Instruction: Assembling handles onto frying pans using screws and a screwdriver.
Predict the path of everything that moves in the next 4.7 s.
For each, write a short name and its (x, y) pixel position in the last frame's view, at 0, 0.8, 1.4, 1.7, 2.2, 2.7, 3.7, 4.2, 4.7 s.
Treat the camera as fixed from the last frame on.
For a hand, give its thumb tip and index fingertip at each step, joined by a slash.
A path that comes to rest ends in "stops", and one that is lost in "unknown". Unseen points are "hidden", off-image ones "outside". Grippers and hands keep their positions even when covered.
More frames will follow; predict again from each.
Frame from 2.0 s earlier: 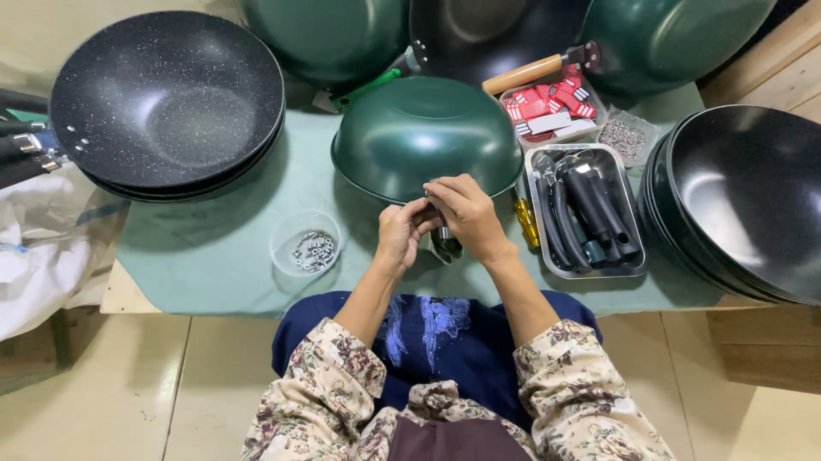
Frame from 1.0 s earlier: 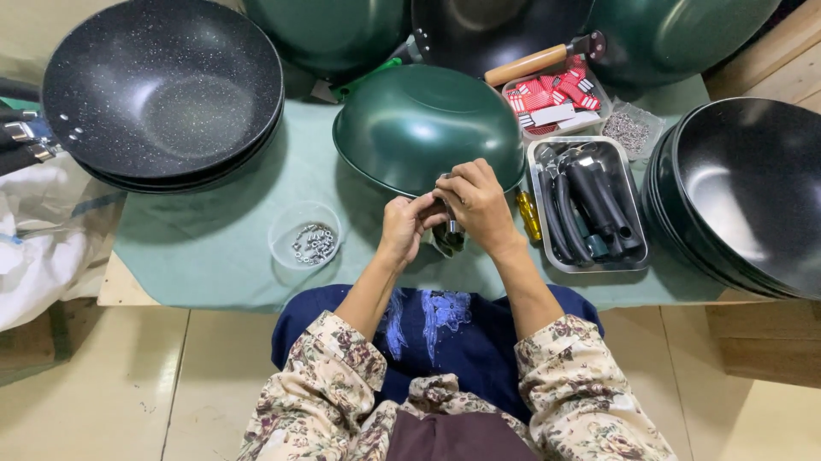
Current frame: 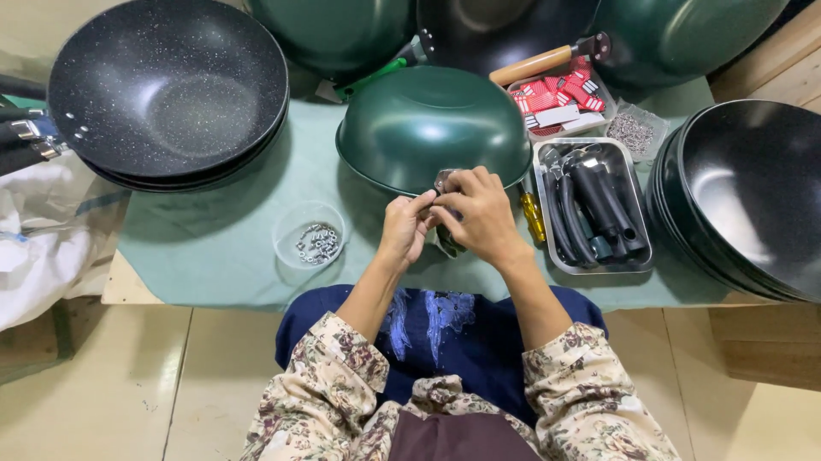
right hand: (432, 205)/(439, 203) (453, 188)/(455, 183) (445, 188)/(448, 184) (445, 189)/(447, 185) (446, 189)/(454, 186) (446, 190)/(451, 187) (448, 191)/(448, 188) (446, 189)/(449, 185) (446, 189)/(451, 173)

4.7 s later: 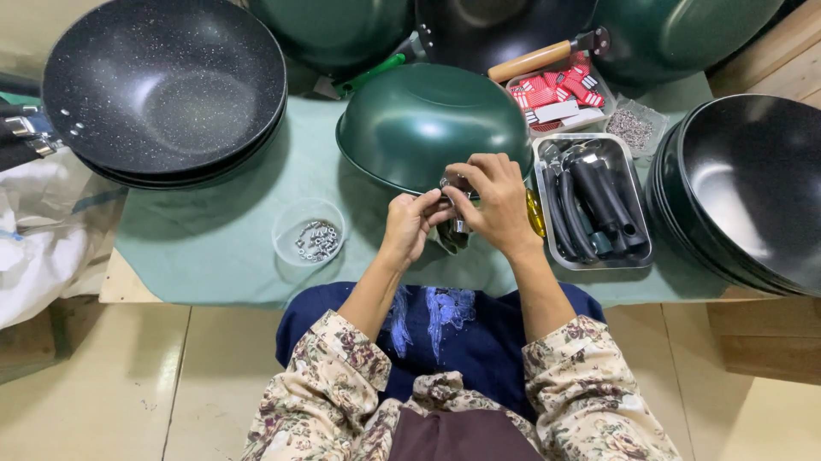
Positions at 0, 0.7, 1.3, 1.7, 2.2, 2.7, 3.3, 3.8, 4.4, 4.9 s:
green wok with black interior and metal handle bracket: (434, 128) (433, 127) (432, 127) (433, 128) (433, 128) (433, 128) (434, 126) (461, 141) (448, 113) (432, 121)
left hand: (441, 190)/(443, 194) (438, 190)/(436, 196) (438, 190)/(437, 196) (440, 192)/(439, 197) (439, 192)/(435, 198) (437, 191)/(435, 196) (424, 183)/(420, 192) (379, 210)/(336, 155) (357, 192)/(350, 142) (363, 190)/(354, 168)
right hand: (446, 185)/(451, 168) (480, 179)/(448, 176) (480, 180)/(458, 193) (478, 178)/(447, 173) (449, 180)/(449, 180) (460, 172)/(460, 166) (520, 150)/(518, 162) (549, 149)/(544, 163) (539, 160)/(539, 149) (497, 193)/(521, 177)

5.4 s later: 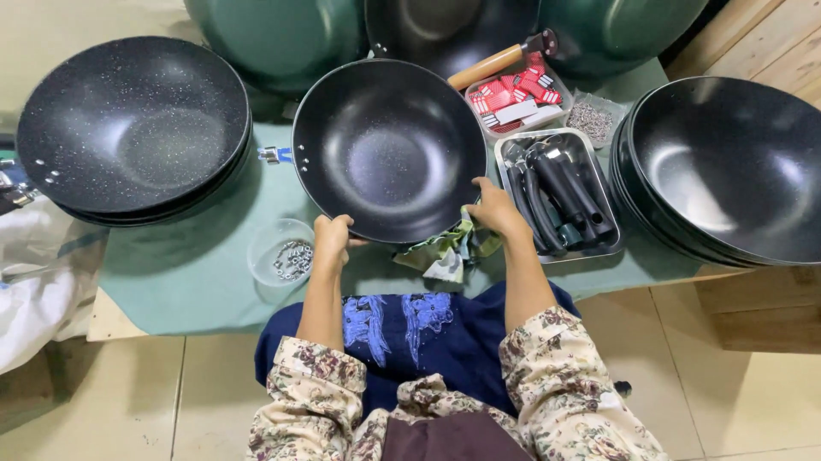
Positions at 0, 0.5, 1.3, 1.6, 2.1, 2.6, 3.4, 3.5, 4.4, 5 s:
green wok with black interior and metal handle bracket: (390, 151) (383, 156) (384, 156) (384, 156) (384, 156) (384, 156) (384, 156) (384, 156) (396, 164) (411, 185)
yellow-handled screwdriver: hidden hidden (489, 184) (487, 181) (509, 180) (392, 165) (389, 161) (393, 159) (394, 185) (376, 169)
green patterned rag: (448, 250) (448, 250) (462, 241) (471, 247) (486, 226) stops
clear plastic cup of nuts: (282, 254) (282, 254) (282, 254) (282, 254) (282, 254) (282, 254) (273, 252) (271, 250) (220, 235) (220, 235)
left hand: (350, 220)/(339, 215) (347, 219)/(340, 224) (476, 258)/(473, 248) (467, 239)/(471, 235) (495, 211)/(485, 183) (429, 180)/(424, 179) (328, 255)/(334, 245) (322, 252)/(327, 242) (326, 212)/(314, 185) (309, 173)/(314, 180)
right hand: (466, 212)/(475, 186) (474, 201)/(480, 193) (488, 201)/(486, 199) (488, 198)/(487, 189) (531, 153)/(541, 123) (430, 183)/(421, 165) (425, 182)/(425, 165) (430, 180)/(430, 164) (436, 190)/(434, 179) (415, 173)/(411, 160)

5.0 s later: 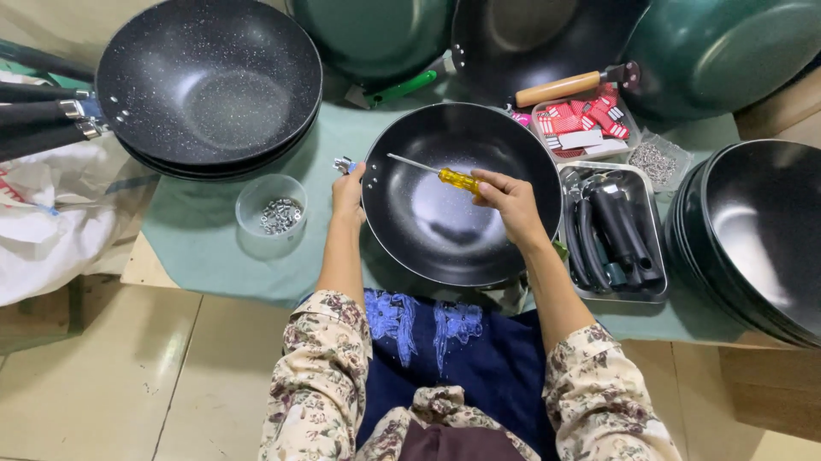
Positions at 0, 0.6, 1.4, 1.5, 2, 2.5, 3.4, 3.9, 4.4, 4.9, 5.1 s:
yellow-handled screwdriver: (444, 174) (427, 172) stops
right hand: (478, 185)/(475, 171) (461, 181)/(456, 169) (463, 183)/(458, 170) (463, 183)/(457, 171) (462, 186)/(455, 169) (469, 174)/(468, 172) (468, 180)/(466, 174) (467, 190)/(471, 176) stops

